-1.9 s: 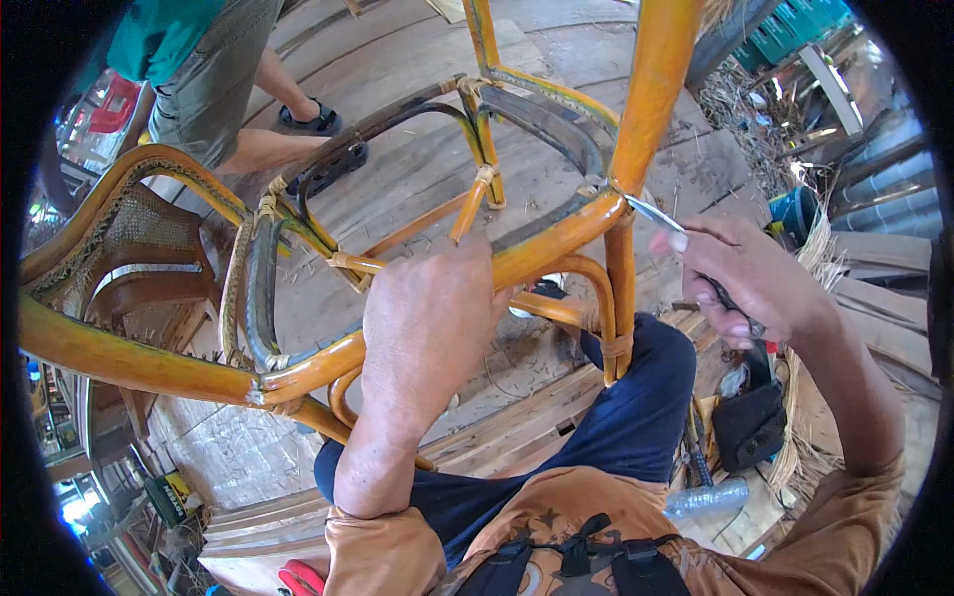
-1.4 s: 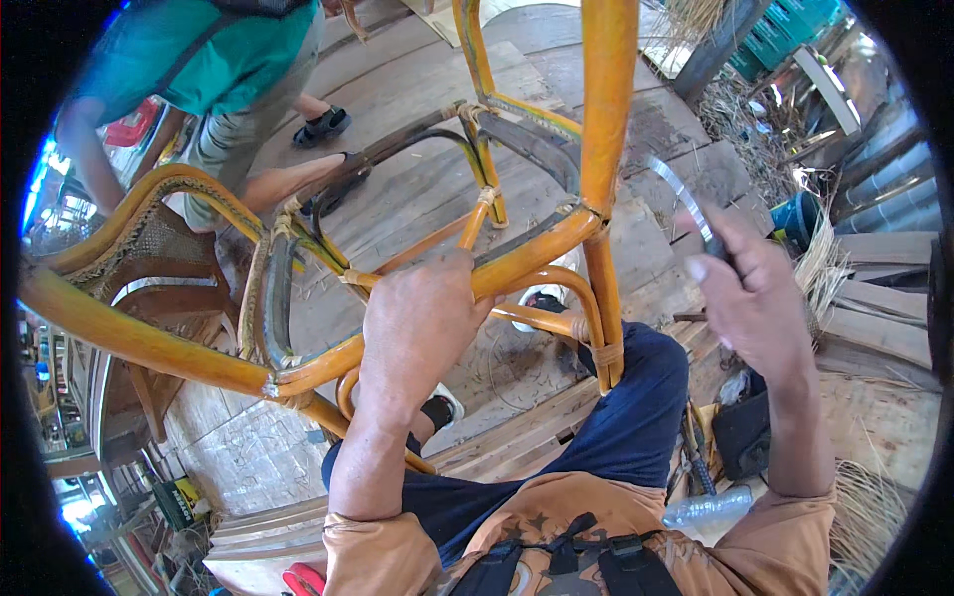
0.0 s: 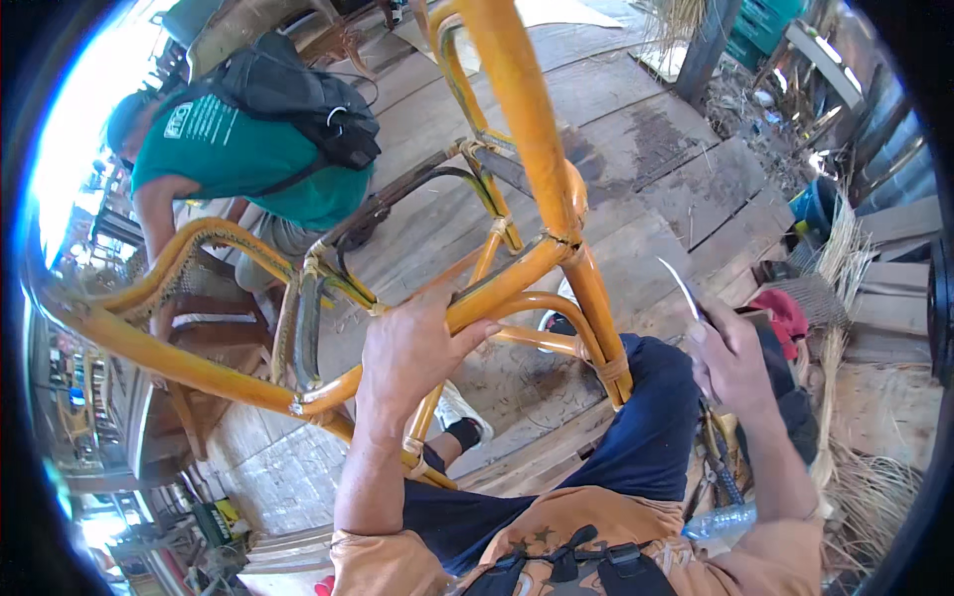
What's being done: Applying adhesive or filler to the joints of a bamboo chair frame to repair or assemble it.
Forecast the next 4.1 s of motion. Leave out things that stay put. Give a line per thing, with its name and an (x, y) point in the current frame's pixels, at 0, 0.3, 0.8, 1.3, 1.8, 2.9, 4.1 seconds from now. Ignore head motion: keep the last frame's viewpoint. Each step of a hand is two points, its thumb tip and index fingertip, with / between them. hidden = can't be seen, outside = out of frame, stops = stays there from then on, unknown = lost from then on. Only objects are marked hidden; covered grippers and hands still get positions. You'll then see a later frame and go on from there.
yellow bamboo chair frame: (477, 302) (477, 298) (482, 290) (495, 290) (507, 283) (424, 349) (517, 264)
curved knife with black handle: (696, 310) (670, 401) (626, 339) (595, 281) (657, 268) (635, 291) (734, 407)
left hand: (486, 330)/(452, 298) (475, 334)/(452, 289) (505, 312)/(465, 271) (517, 306)/(481, 278) (525, 299)/(484, 289) (536, 300)/(498, 291) (523, 293)/(484, 288)
right hand: (681, 326)/(673, 316) (664, 420)/(666, 404) (632, 361)/(623, 326) (607, 294)/(591, 300) (637, 277)/(615, 300) (637, 278)/(610, 305) (725, 421)/(725, 425)

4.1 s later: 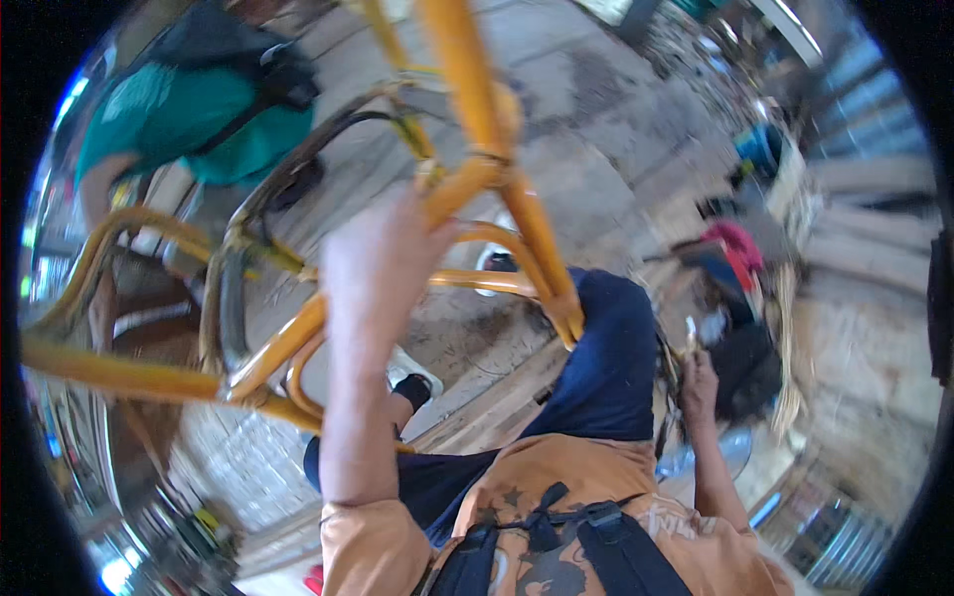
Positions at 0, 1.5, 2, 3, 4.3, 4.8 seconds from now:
yellow bamboo chair frame: (444, 201) (413, 202) (416, 204) (440, 216) stops
thin wooden glue applicator stick: hidden hidden (655, 307) (542, 183) (520, 170) (527, 168)
left hand: (453, 231)/(409, 231) (425, 226)/(396, 208) (428, 228)/(401, 210) (444, 237)/(409, 222) (450, 236)/(415, 217) (446, 239)/(408, 231)
right hand: (684, 357)/(684, 361) (660, 308)/(657, 300) (661, 309)/(662, 311) (573, 198)/(569, 180) (547, 177)/(542, 167) (549, 176)/(547, 167)

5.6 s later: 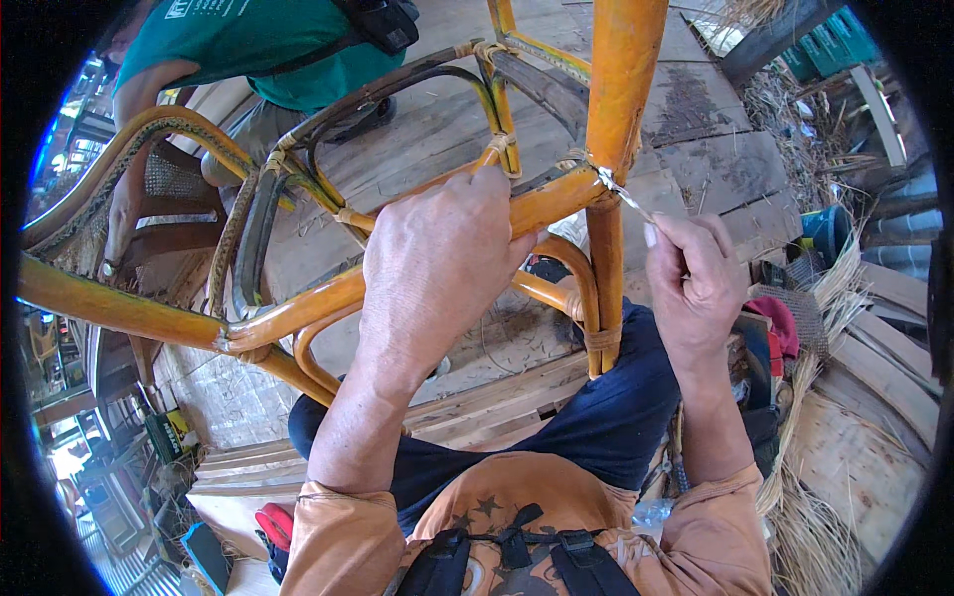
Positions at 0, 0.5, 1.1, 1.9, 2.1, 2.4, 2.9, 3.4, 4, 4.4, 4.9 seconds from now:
yellow bamboo chair frame: (525, 213) (522, 211) (521, 211) (509, 200) (506, 195) (494, 194) (494, 194) (520, 212) (540, 215) stops
thin wooden glue applicator stick: (635, 206) (622, 199) (618, 192) (691, 325) (696, 338) (703, 338) (714, 337) (727, 337) (634, 193) stops
left hand: (519, 237)/(481, 207) (525, 237)/(491, 194) (525, 236)/(490, 199) (516, 229)/(478, 197) (511, 224)/(473, 197) (497, 222)/(469, 194) (498, 218)/(472, 188) (524, 236)/(484, 209) (525, 240)/(492, 216) stops
right hand: (650, 234)/(651, 215) (641, 225)/(643, 206) (649, 215)/(645, 197) (737, 324)/(739, 315) (702, 342)/(703, 340) (686, 351)/(687, 351) (692, 358)/(689, 357) (732, 347)/(726, 348) (653, 221)/(652, 203) stops

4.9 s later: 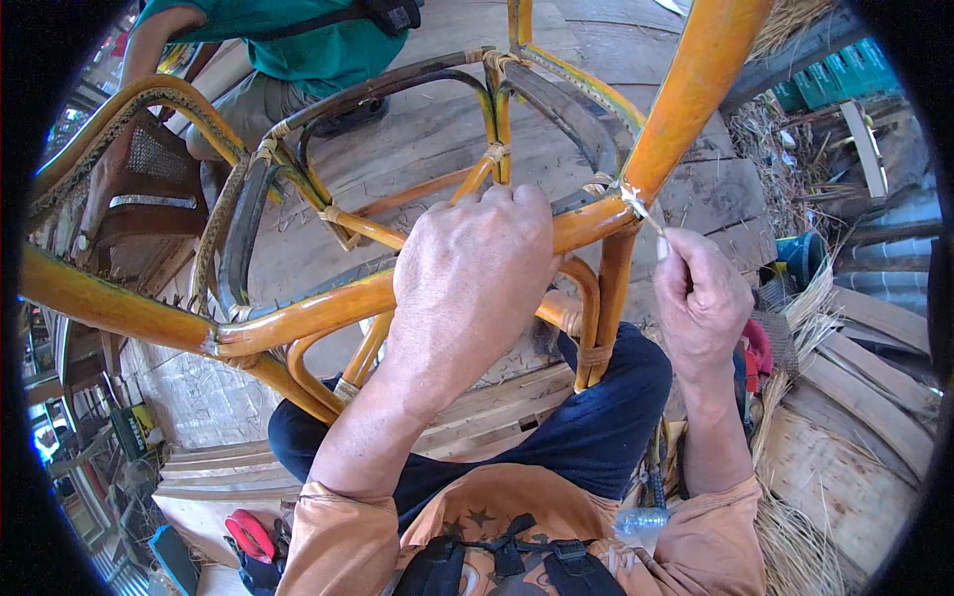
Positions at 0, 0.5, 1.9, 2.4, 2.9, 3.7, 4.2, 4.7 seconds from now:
left hand: (542, 256)/(515, 231) (541, 258)/(513, 232) (540, 259)/(514, 230) (526, 238)/(511, 238) (521, 237)/(512, 236) (537, 257)/(508, 234) stops
right hand: (666, 252)/(668, 235) (671, 251)/(669, 234) (674, 250)/(670, 232) (664, 236)/(669, 243) (668, 247)/(672, 249) (668, 240)/(669, 234) (677, 238)/(679, 219) (667, 251)/(665, 229)

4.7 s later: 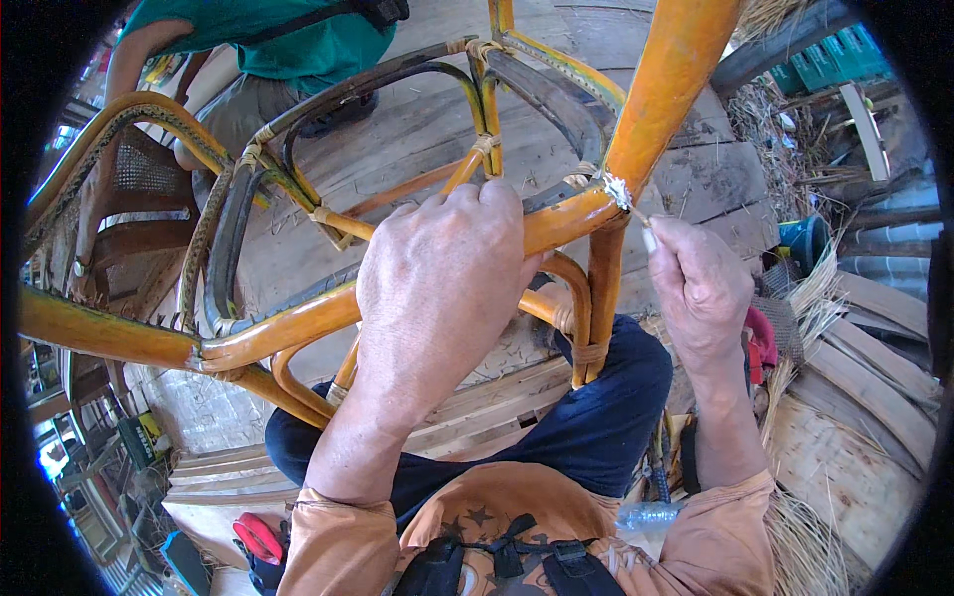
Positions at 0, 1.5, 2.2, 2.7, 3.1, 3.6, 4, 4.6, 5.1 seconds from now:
yellow bamboo chair frame: (538, 231) (543, 233) (533, 228) (520, 229) (513, 229) (512, 230) (506, 233) (507, 231) (500, 209)
thin wooden glue applicator stick: (638, 215) (649, 202) (651, 196) (636, 200) (621, 204) (630, 224) (627, 218) (621, 214) (692, 338)
left hand: (526, 258)/(490, 228) (522, 253)/(490, 232) (522, 255)/(488, 222) (518, 252)/(484, 228) (516, 254)/(477, 234) (521, 252)/(480, 224) (525, 253)/(481, 218) (525, 252)/(475, 223) (506, 238)/(468, 213)
right hand: (661, 246)/(659, 223) (652, 206)/(655, 198) (640, 192)/(647, 194) (648, 205)/(660, 207) (634, 216)/(644, 210) (643, 236)/(652, 231) (639, 236)/(650, 230) (623, 241)/(642, 234) (694, 340)/(696, 335)

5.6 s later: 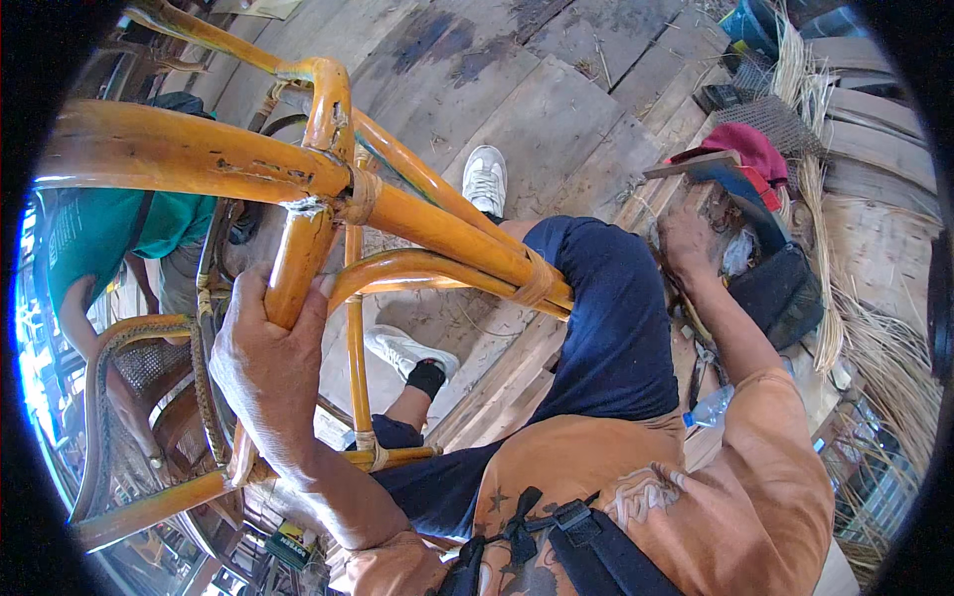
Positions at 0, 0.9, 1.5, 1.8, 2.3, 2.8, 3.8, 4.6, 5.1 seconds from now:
yellow bamboo chair frame: (297, 265) (289, 264) (380, 237) (391, 230) (393, 230) (394, 226) (323, 275) stops
thin wooden glue applicator stick: (667, 212) (672, 228) (481, 166) (405, 162) (420, 169) (417, 163) (417, 141) stops
left hand: (316, 283)/(278, 275) (312, 280)/(274, 270) (338, 287)/(295, 285) (341, 290)/(301, 296) (340, 290)/(296, 293) (338, 289)/(296, 286) outside outside outside
right hand: (667, 231)/(666, 230) (677, 226)/(678, 227) (498, 176)/(490, 157) (394, 185)/(382, 166) (415, 187)/(399, 172) (416, 182)/(393, 163) unknown

